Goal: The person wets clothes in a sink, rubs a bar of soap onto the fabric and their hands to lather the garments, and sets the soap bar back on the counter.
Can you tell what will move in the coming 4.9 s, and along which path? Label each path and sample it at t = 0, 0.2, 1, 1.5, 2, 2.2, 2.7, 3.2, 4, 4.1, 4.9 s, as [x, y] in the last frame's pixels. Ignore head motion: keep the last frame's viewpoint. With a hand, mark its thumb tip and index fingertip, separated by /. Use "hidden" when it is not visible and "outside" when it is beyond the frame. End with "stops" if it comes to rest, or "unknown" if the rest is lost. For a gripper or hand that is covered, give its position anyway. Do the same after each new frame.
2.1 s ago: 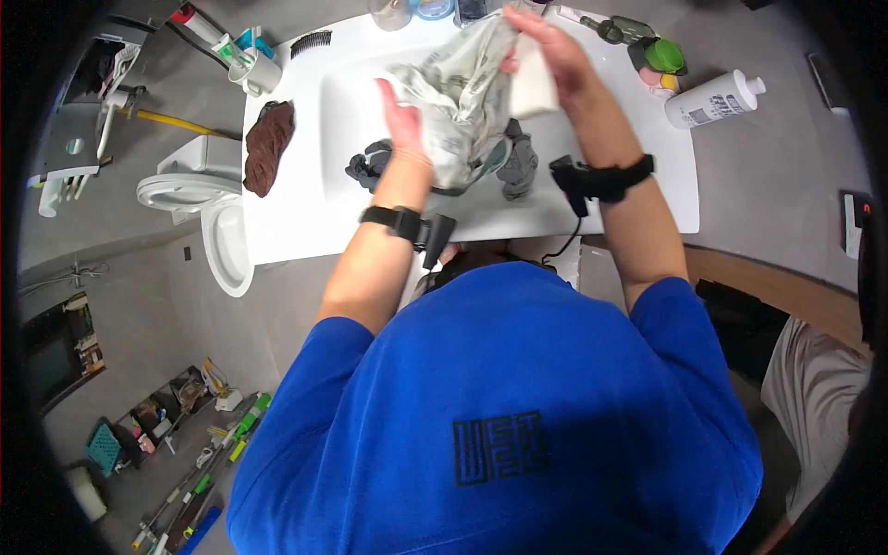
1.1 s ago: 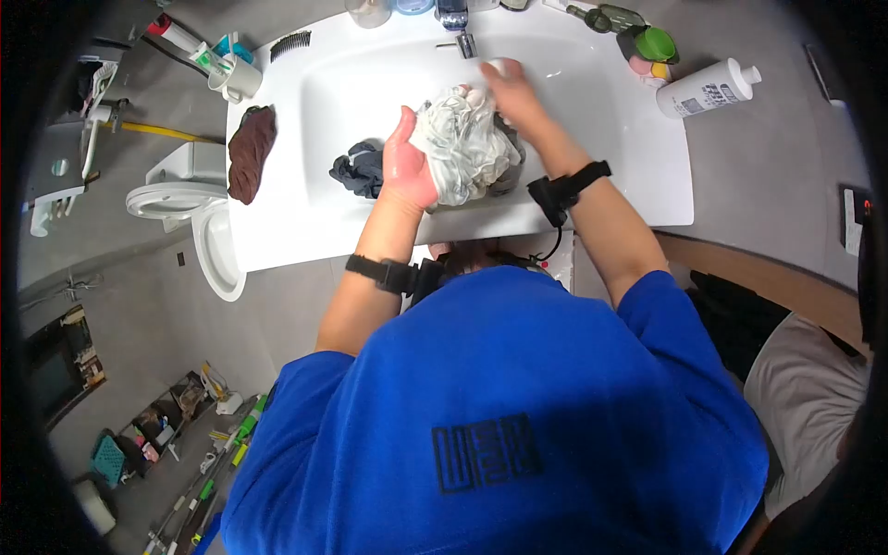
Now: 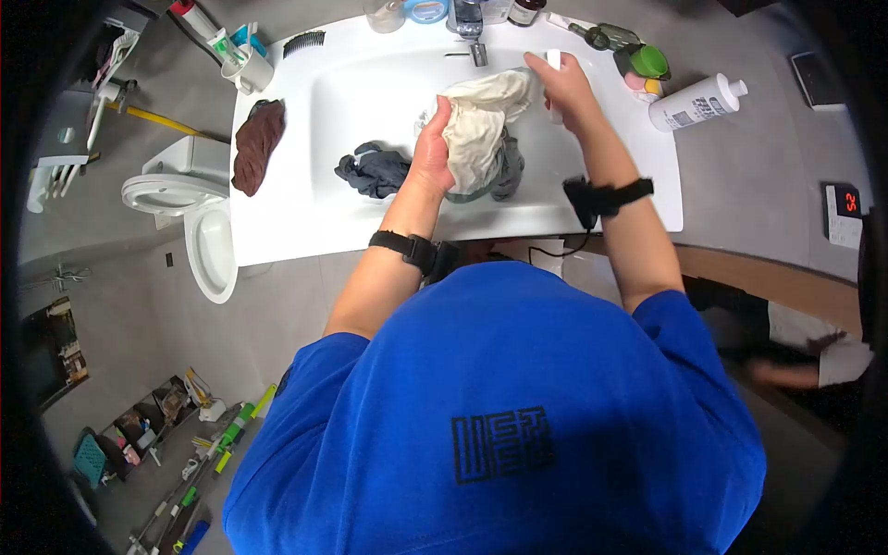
white soap bar: [554, 80] [456, 123] [441, 135] [467, 99] [454, 117] [501, 98] [517, 98] [447, 118] [440, 119] [458, 105] [452, 99]
off-white underwear: [479, 128] [480, 151] [481, 112] [476, 143] [471, 103] [474, 123] [463, 122] [469, 157] [468, 132] [466, 152] [459, 156]
left hand: [443, 92]/[482, 92] [445, 96]/[489, 93] [434, 102]/[469, 89] [441, 95]/[480, 91] [430, 96]/[473, 94] [429, 94]/[476, 96] [418, 95]/[432, 101] [440, 110]/[465, 104] [451, 108]/[476, 108] [453, 109]/[479, 110] [442, 109]/[464, 105]
right hand: [513, 56]/[522, 52] [451, 103]/[472, 63] [441, 132]/[445, 94] [451, 121]/[460, 88] [454, 127]/[463, 94] [478, 93]/[490, 78] [489, 89]/[483, 68] [450, 112]/[449, 89] [436, 139]/[425, 110] [442, 117]/[436, 88] [444, 115]/[438, 89]

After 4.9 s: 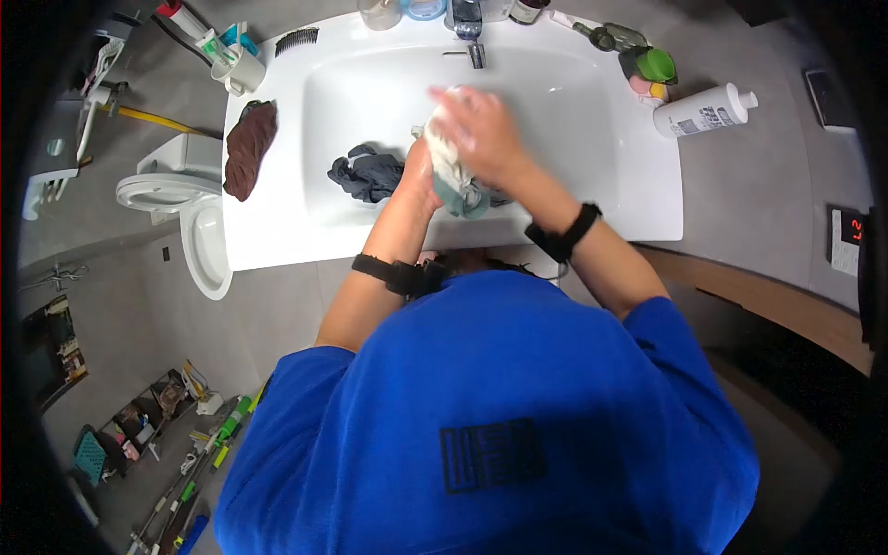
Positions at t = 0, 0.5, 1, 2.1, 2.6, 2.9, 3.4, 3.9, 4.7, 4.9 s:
white soap bar: [447, 108] [444, 117] [450, 133] [433, 117] [496, 128] [528, 135] [572, 147] [485, 147] [525, 115] [496, 140]
off-white underwear: [452, 169] [449, 173] [436, 128] [416, 148] [440, 141] [450, 135] [483, 167] [482, 190] stops
dark gray underwear with light gray lining: [366, 173] [366, 173] [366, 173] [366, 173] [366, 173] [366, 173] [366, 173] [385, 147] [407, 123] [424, 131]
left hand: [436, 116]/[460, 111] [437, 117]/[461, 116] [415, 120]/[453, 122] [416, 121]/[448, 102] [474, 145]/[474, 121] [492, 140]/[485, 111] [459, 158]/[440, 134] [373, 126]/[374, 117] [354, 36]/[369, 35] [426, 51]/[426, 35]
right hand: [438, 125]/[432, 97] [445, 134]/[445, 98] [451, 147]/[441, 110] [425, 113]/[439, 90] [462, 104]/[470, 98] [478, 103]/[484, 89] [561, 118]/[562, 112] [462, 144]/[459, 118] [501, 115]/[507, 83] [465, 140]/[470, 105]

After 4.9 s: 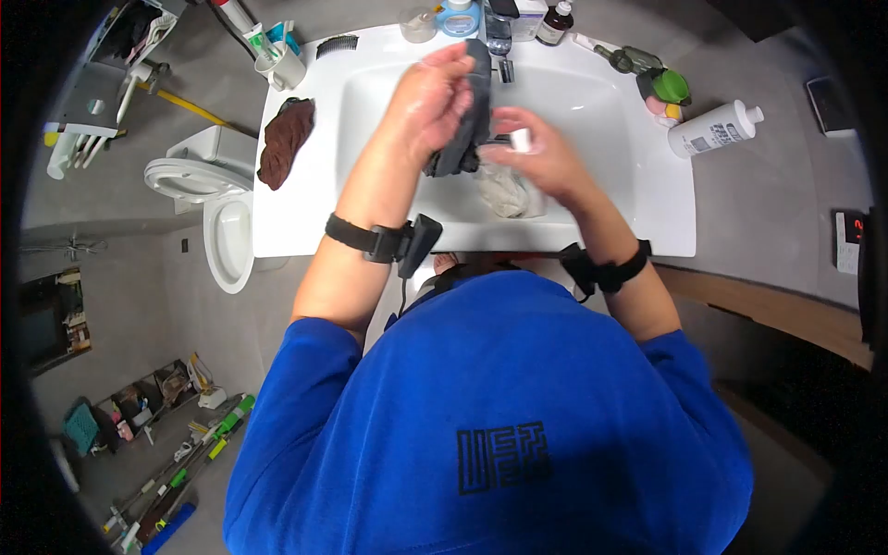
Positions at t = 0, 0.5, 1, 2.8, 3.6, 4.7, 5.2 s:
white soap bar: [522, 142] [567, 124] [599, 92] [466, 137] [460, 128] [471, 112] [538, 151]
dark gray underwear with light gray lining: [465, 114] [501, 107] [480, 111] [456, 139] [446, 161] [449, 161] [432, 171]
left hand: [464, 57]/[464, 44] [475, 113]/[430, 64] [414, 94]/[422, 89] [435, 116]/[479, 104] [442, 124]/[482, 118] [440, 130]/[470, 115] [455, 164]/[451, 146]
right hand: [494, 140]/[500, 110] [530, 67]/[513, 53] [569, 87]/[564, 86] [416, 155]/[423, 116] [446, 122]/[462, 96] [465, 113]/[479, 96] [529, 110]/[527, 107]

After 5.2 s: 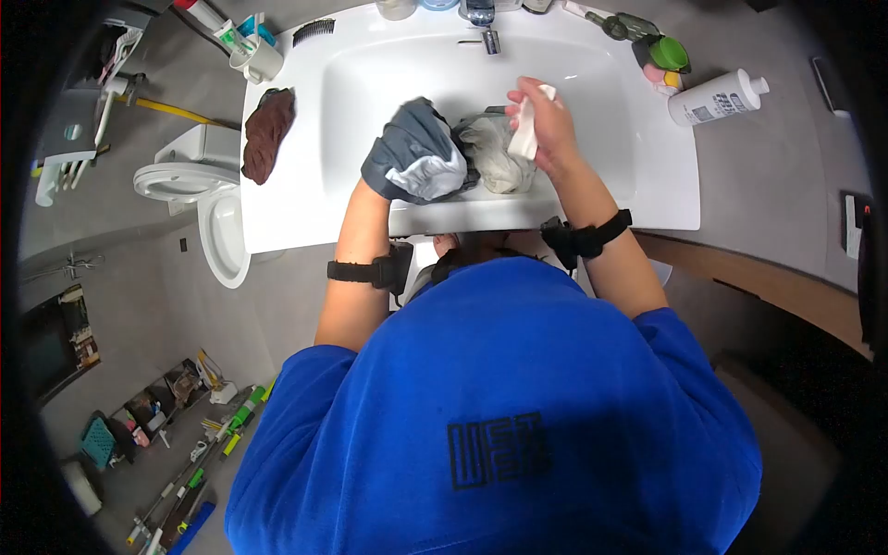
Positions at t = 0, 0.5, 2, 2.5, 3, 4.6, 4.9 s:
white soap bar: [529, 125] [422, 114] [425, 110] [424, 108] [458, 81] [467, 82] [463, 86]
dark gray underwear with light gray lining: [416, 153] [420, 158] [421, 163] [414, 150] [420, 139] [431, 144] [430, 139]
left hand: [440, 144]/[434, 125] [456, 127]/[447, 99] [459, 152]/[462, 120] [405, 105]/[435, 85] [456, 111]/[451, 95] [413, 99]/[444, 92] [412, 90]/[460, 80]
right hand: [517, 82]/[514, 78] [420, 109]/[425, 76] [415, 122]/[405, 102] [410, 118]/[411, 85] [441, 79]/[454, 57] [452, 78]/[464, 66] [442, 82]/[458, 70]

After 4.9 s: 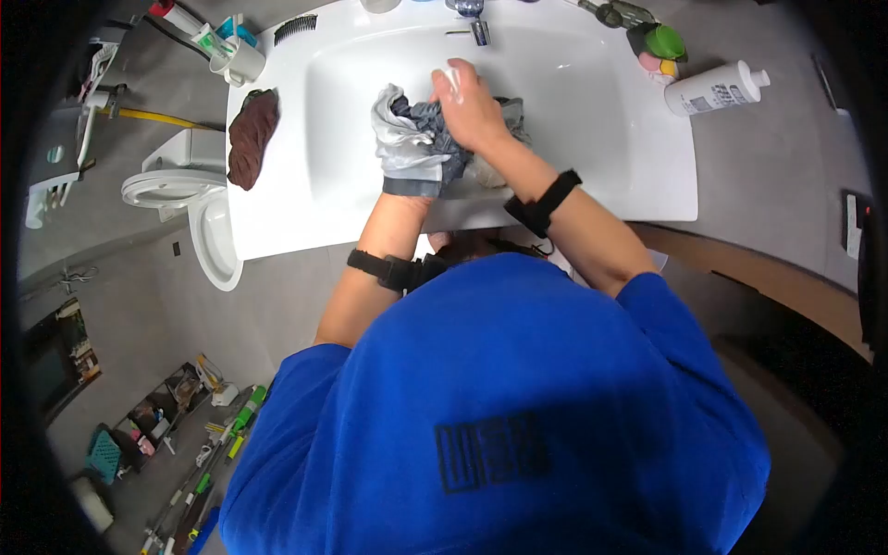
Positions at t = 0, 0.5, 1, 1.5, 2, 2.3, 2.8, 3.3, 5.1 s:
white soap bar: [452, 82] [495, 140] [416, 147] [444, 77] [424, 80] [419, 92] [477, 86] [443, 71] [498, 83]
dark gray underwear with light gray lining: [419, 140] [431, 108] [425, 112] [423, 124] [436, 143] [425, 145] [443, 134] [430, 132] [419, 115]
left hand: [399, 89]/[449, 76] [377, 62]/[455, 26] [387, 92]/[429, 81] [408, 95]/[437, 81] [410, 88]/[445, 74] [406, 91]/[441, 83] [435, 94]/[461, 83] [400, 84]/[439, 71] [452, 96]/[460, 73]
right hand: [430, 78]/[447, 64] [501, 74]/[474, 82] [400, 146]/[427, 98] [418, 71]/[444, 57] [399, 85]/[416, 65] [394, 96]/[419, 71] [457, 54]/[453, 75] [415, 68]/[439, 52] [473, 55]/[464, 77]

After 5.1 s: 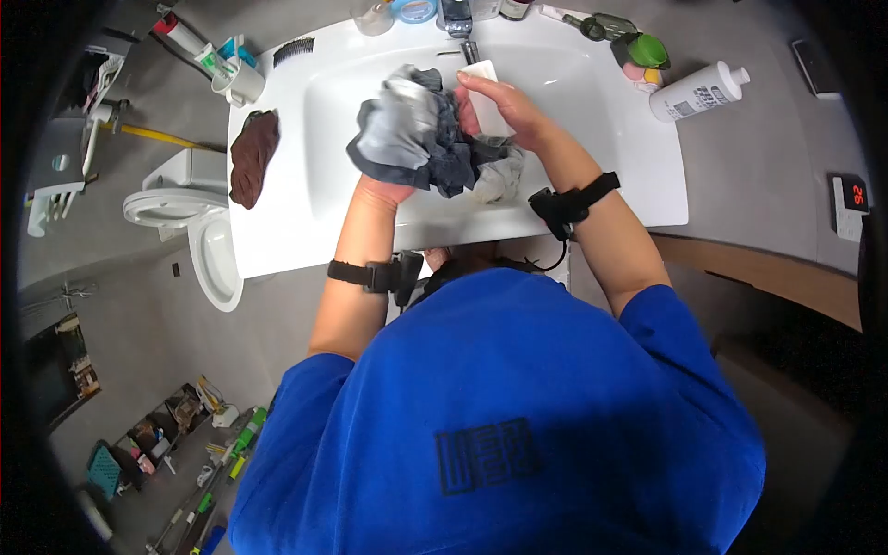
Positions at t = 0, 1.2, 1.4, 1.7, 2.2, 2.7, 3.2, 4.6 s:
white soap bar: [487, 100] [415, 137] [427, 101] [437, 95] [426, 125] [509, 98] [505, 83] [425, 106]
dark gray underwear with light gray lining: [413, 132] [444, 112] [449, 156] [452, 152] [452, 152] [456, 127] [433, 131] [445, 161]
left hand: [444, 113]/[451, 91] [408, 107]/[427, 92] [418, 110]/[441, 97] [416, 114]/[438, 100] [419, 123]/[436, 108] [435, 145]/[433, 114] [378, 109]/[416, 91] [427, 118]/[451, 109]
right hand: [463, 74]/[455, 96] [396, 158]/[427, 98] [409, 107]/[443, 83] [418, 100]/[451, 85] [405, 134]/[434, 93] [495, 80]/[488, 73] [483, 80]/[471, 72] [419, 114]/[423, 90]

